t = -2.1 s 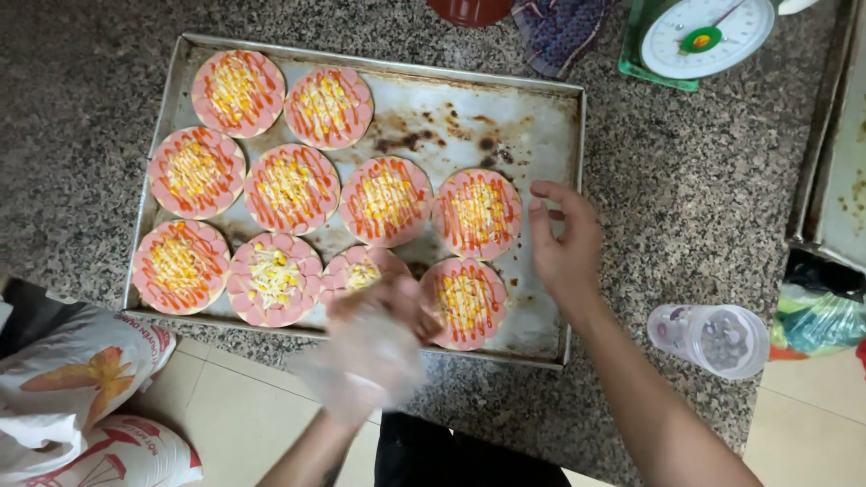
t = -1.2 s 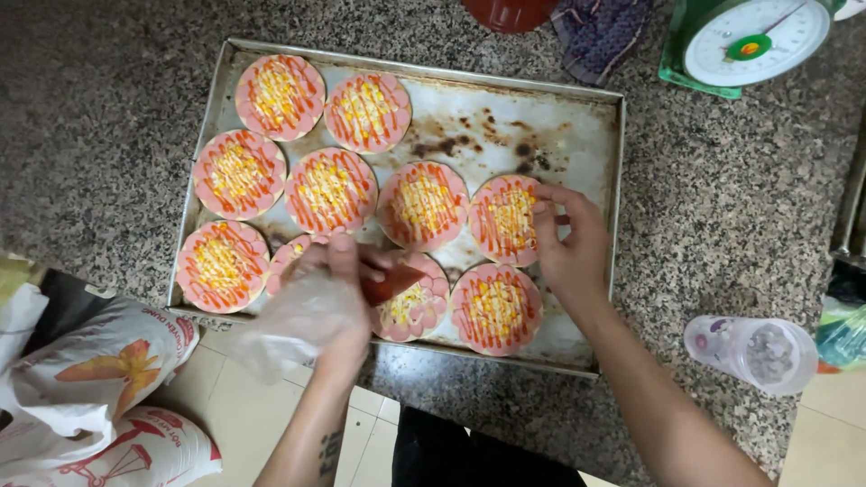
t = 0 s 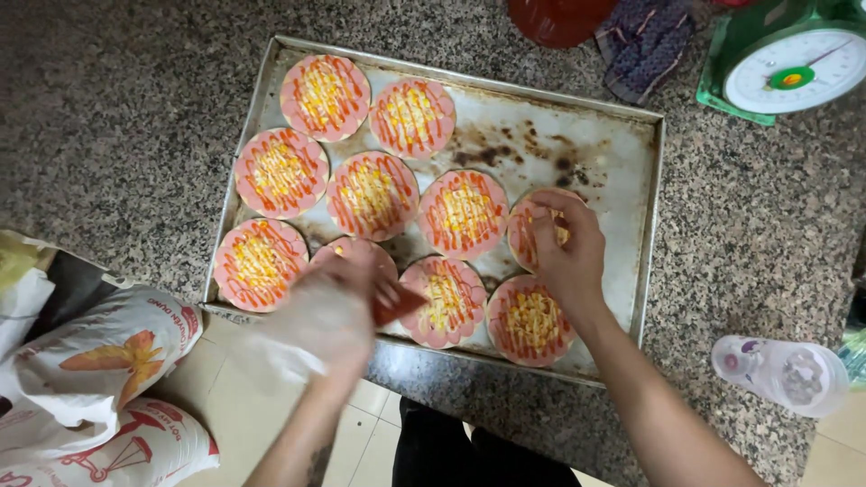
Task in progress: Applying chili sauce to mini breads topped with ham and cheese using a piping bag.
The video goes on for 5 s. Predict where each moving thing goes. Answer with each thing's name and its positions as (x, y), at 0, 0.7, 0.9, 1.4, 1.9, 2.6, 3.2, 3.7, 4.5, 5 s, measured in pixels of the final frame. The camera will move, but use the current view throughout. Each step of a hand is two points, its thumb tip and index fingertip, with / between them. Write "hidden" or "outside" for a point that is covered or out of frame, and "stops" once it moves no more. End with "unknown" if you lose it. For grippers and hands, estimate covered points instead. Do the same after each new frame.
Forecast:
piping bag of chili sauce: (355, 314) (351, 321) (361, 342) (334, 321) (319, 278) (316, 254) (456, 332) (855, 380) (855, 398) outside
clear plastic cup: (782, 372) (782, 372) (782, 372) (782, 372) (782, 372) (782, 372) (782, 372) (782, 372) (782, 372) (799, 346)
left hand: (359, 241)/(373, 283) (362, 265)/(352, 298) (381, 282)/(373, 310) (337, 258)/(358, 267) (254, 222)/(280, 248) (254, 193)/(281, 223) (481, 279)/(488, 309) (839, 310)/outside (836, 458)/outside (820, 400)/outside
right hand: (538, 209)/(536, 202) (523, 206)/(520, 196) (520, 206)/(518, 194) (507, 215)/(501, 205) (477, 260)/(473, 252) (443, 280)/(449, 277) (554, 302)/(515, 268) outside outside/(839, 351) outside/(847, 308)

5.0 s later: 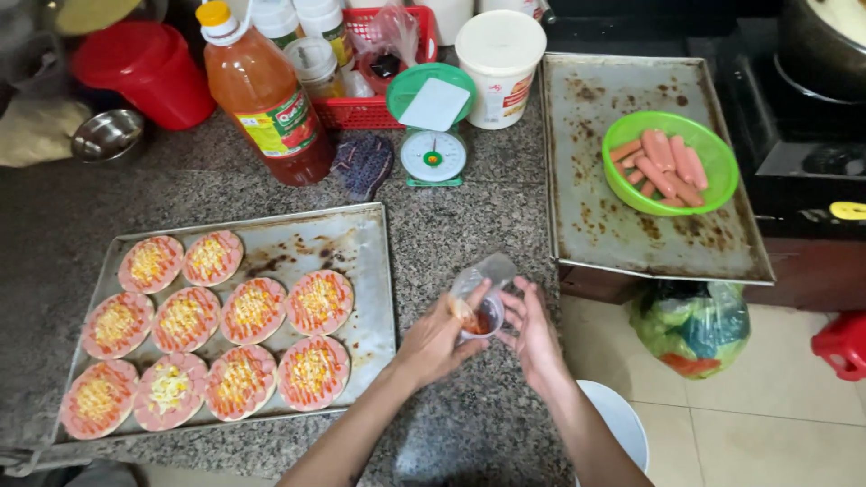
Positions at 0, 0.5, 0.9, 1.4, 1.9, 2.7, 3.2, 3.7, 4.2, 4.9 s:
piping bag of chili sauce: (476, 300) (482, 285) (488, 275) (393, 169) (366, 20) (358, 54) stops
clear plastic cup: (479, 317) (481, 299) (485, 296) (391, 185) (364, 39) (355, 67) stops
large chili sauce bottle: (268, 103) (268, 103) (268, 103) (268, 103) (268, 103) (268, 103) (268, 103) (270, 92) (253, 88) (253, 88)
metal baking tray of mini breads: (237, 325) (237, 325) (237, 325) (237, 325) (237, 325) (237, 325) (237, 325) (237, 325) (237, 325) (245, 304)
left hand: (485, 348)/(487, 281) (468, 324)/(493, 271) (460, 332)/(443, 261) (411, 211)/(348, 126) (377, 60)/outside (288, 115)/(272, 73) (197, 147)/(195, 127) outside (120, 78)/(113, 55) (48, 346)/(49, 341)
right hand: (535, 287)/(516, 280) (460, 302)/(523, 258) (481, 292)/(537, 261) (515, 240)/(543, 228) (517, 218)/(534, 204) (437, 183)/(443, 178) (312, 108)/(340, 114) (302, 116)/(287, 141) (339, 158)/(336, 171) (401, 249)/(415, 236)

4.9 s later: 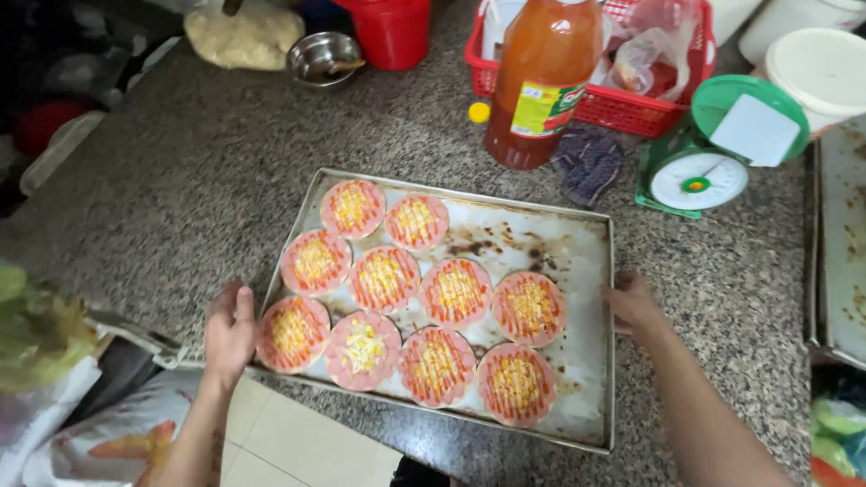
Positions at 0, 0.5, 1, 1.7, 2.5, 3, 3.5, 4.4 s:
large chili sauce bottle: (544, 78) (544, 78) (544, 78) (544, 78) (544, 78) (546, 75) (520, 83) outside
metal baking tray of mini breads: (440, 306) (385, 301) (311, 274) (290, 248) (321, 219) stops
left hand: (243, 291)/(238, 281) (196, 368)/(183, 350) (279, 459)/(268, 451) (216, 388)/(210, 376) (390, 56)/(384, 38) outside outside outside
right hand: (601, 289)/(612, 276) (516, 357)/(517, 359) (344, 459)/(355, 431) (508, 318)/(500, 315) (544, 170)/(528, 178) (559, 126)/(524, 141) (563, 116)/(519, 106) outside

